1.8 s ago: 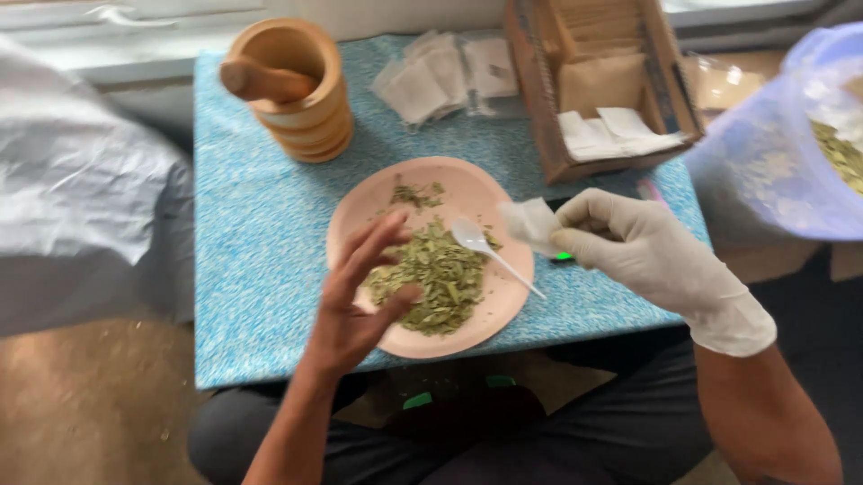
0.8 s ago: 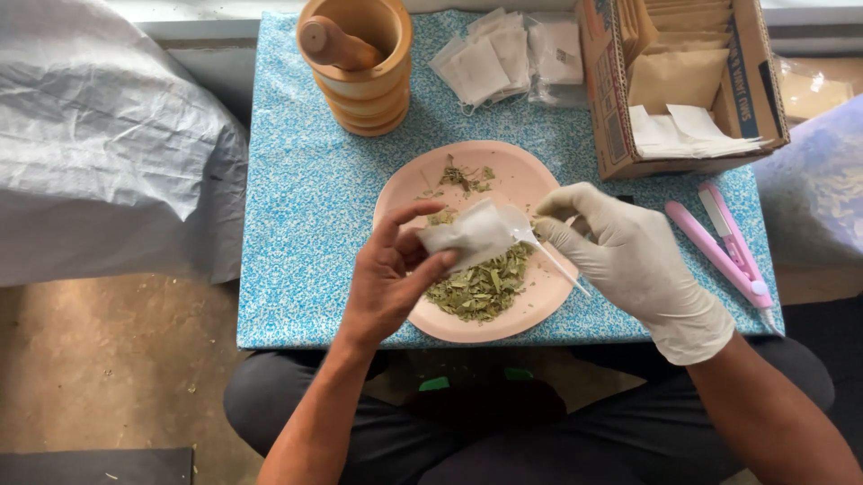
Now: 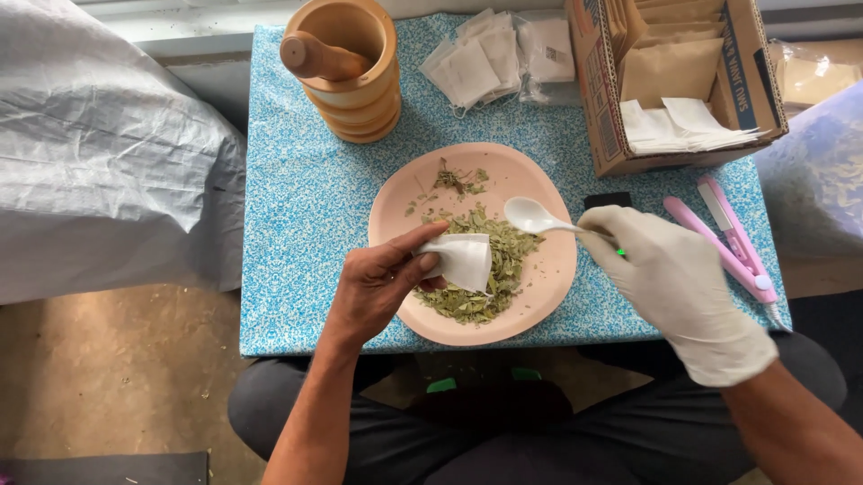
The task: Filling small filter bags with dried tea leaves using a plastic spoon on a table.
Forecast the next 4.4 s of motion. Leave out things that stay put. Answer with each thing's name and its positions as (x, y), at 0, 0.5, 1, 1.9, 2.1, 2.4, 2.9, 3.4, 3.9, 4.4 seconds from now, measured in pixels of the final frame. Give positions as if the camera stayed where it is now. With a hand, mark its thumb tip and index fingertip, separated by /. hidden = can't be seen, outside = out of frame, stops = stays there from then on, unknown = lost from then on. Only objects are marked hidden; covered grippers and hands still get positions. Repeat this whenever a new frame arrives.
white filter tea bag: (458, 260) (458, 257) (460, 254) (466, 240) (478, 242) (476, 242) (462, 232) (472, 248) (475, 242) (477, 242)
white plastic spoon: (556, 224) (552, 251) (547, 248) (565, 219) (544, 224) (520, 232) (516, 216) (517, 243) (516, 235) (527, 235)
left hand: (435, 265)/(443, 229) (434, 261)/(442, 224) (434, 259)/(440, 223) (443, 263)/(438, 209) (438, 257)/(447, 217) (444, 260)/(453, 217) (441, 258)/(440, 208) (449, 267)/(454, 222) (447, 261)/(446, 207) (445, 259)/(453, 214)
right hand: (584, 232)/(587, 229) (592, 257)/(593, 246) (598, 250)/(599, 243) (587, 197)/(572, 212) (573, 213)/(569, 218) (553, 220)/(551, 225) (565, 201)/(554, 211) (536, 249)/(527, 245) (541, 236)/(535, 230) (548, 242)/(539, 237)

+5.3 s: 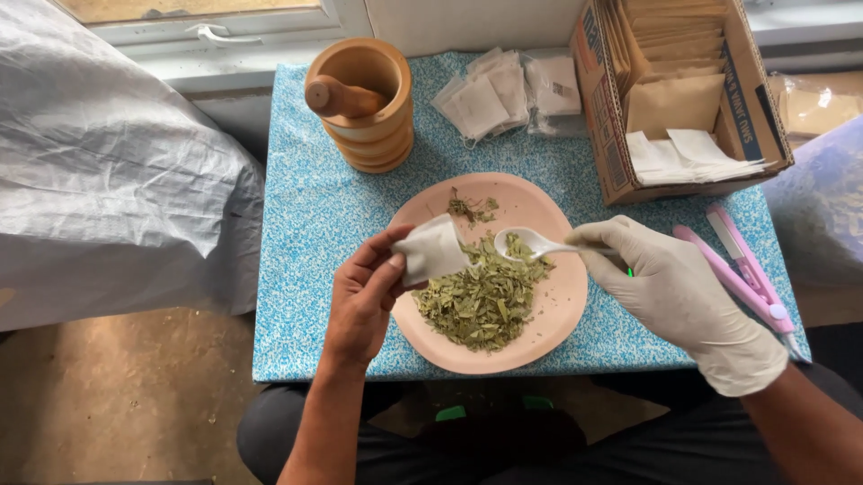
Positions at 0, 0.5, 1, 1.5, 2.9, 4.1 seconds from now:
white filter tea bag: (433, 249) (441, 256) (454, 264) (470, 267) (477, 269) (470, 279)
white plastic spoon: (545, 247) (558, 252) (549, 251) (531, 259) (518, 269) (510, 278)
left hand: (401, 261)/(410, 233) (411, 263)/(422, 236) (421, 269)/(434, 243) (436, 277)/(448, 249) (463, 299)/(457, 246) (444, 274)/(450, 254)
right hand: (574, 257)/(567, 241) (601, 266)/(588, 248) (596, 260)/(577, 243) (565, 265)/(544, 247) (540, 278)/(525, 264) (532, 284)/(517, 271)

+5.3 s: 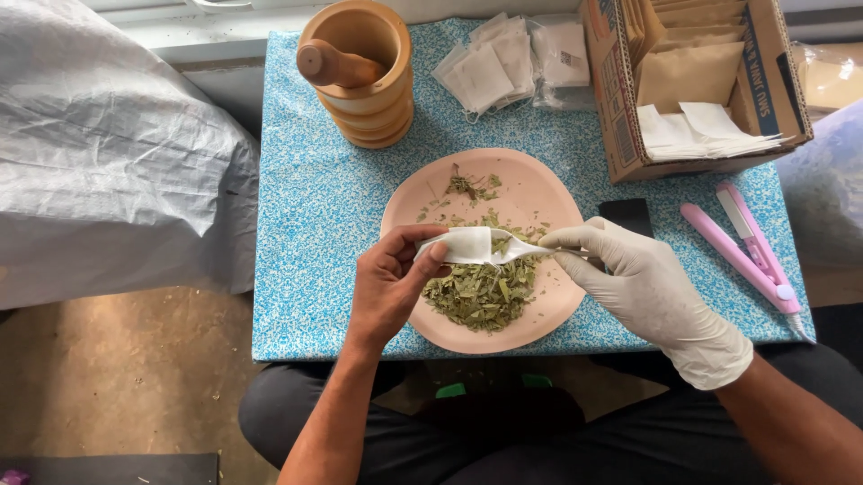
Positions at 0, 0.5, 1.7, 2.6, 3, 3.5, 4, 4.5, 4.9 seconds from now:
white filter tea bag: (458, 245) (422, 227) (482, 249) (644, 217) stops
white plastic spoon: (527, 248) (549, 240) hidden (526, 259) stops
left hand: (444, 251)/(446, 233) (397, 231)/(404, 211) (470, 268)/(458, 215) (372, 234)/(357, 195) (317, 226)/(306, 199) (308, 223)/(301, 198) stops
right hand: (558, 261)/(542, 247) (587, 250)/(570, 238) (501, 271)/(503, 251) (695, 209)/(730, 185) (861, 212)/(852, 211) (805, 245)/(799, 243) (748, 254)/(727, 267) (709, 244)/(681, 227) (696, 235)/(669, 214)

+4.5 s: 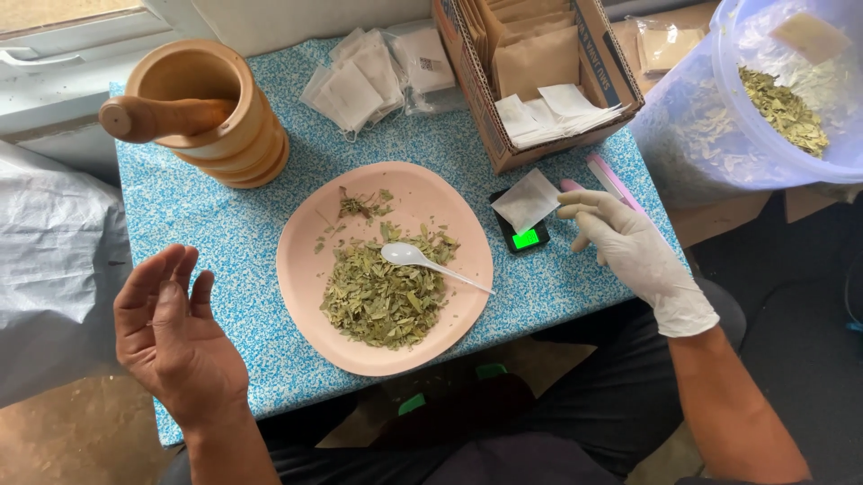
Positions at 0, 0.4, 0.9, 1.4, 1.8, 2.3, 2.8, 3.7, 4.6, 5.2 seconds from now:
white filter tea bag: (526, 199) (526, 199) (526, 199) (527, 200) (559, 185) (365, 303) (378, 290) (362, 266) (359, 269) (385, 284)
left hand: (174, 285)/(158, 265) (170, 287)/(156, 266) (175, 285)/(161, 265) (175, 285)/(164, 264) (223, 281)/(218, 255) (369, 322)/(382, 299) (365, 305)/(380, 300) (336, 285)/(343, 271) (345, 287)/(340, 277) (363, 302)/(352, 249)
right hand: (581, 213)/(557, 202) (569, 208)/(546, 192) (586, 210)/(562, 194) (568, 212)/(545, 193) (593, 228)/(566, 197) (418, 328)/(375, 309) (388, 299)/(377, 201) (383, 265)/(378, 247) (365, 259)/(362, 262) (373, 252)/(352, 240)

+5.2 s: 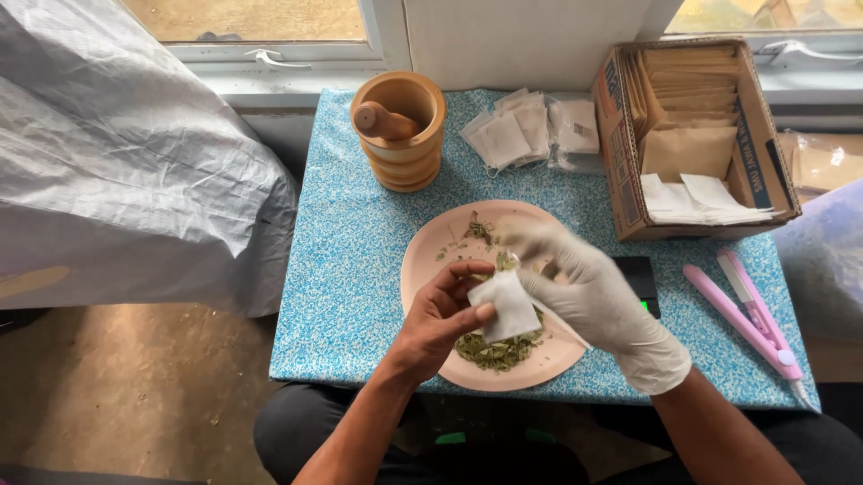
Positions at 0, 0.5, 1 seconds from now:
white filter tea bag: (504, 304) (491, 279) (492, 293)
left hand: (490, 311)/(488, 265) (486, 295)/(456, 286) (490, 298)/(482, 246)
right hand: (516, 271)/(504, 256) (508, 282)/(507, 283) (565, 277)/(554, 259)

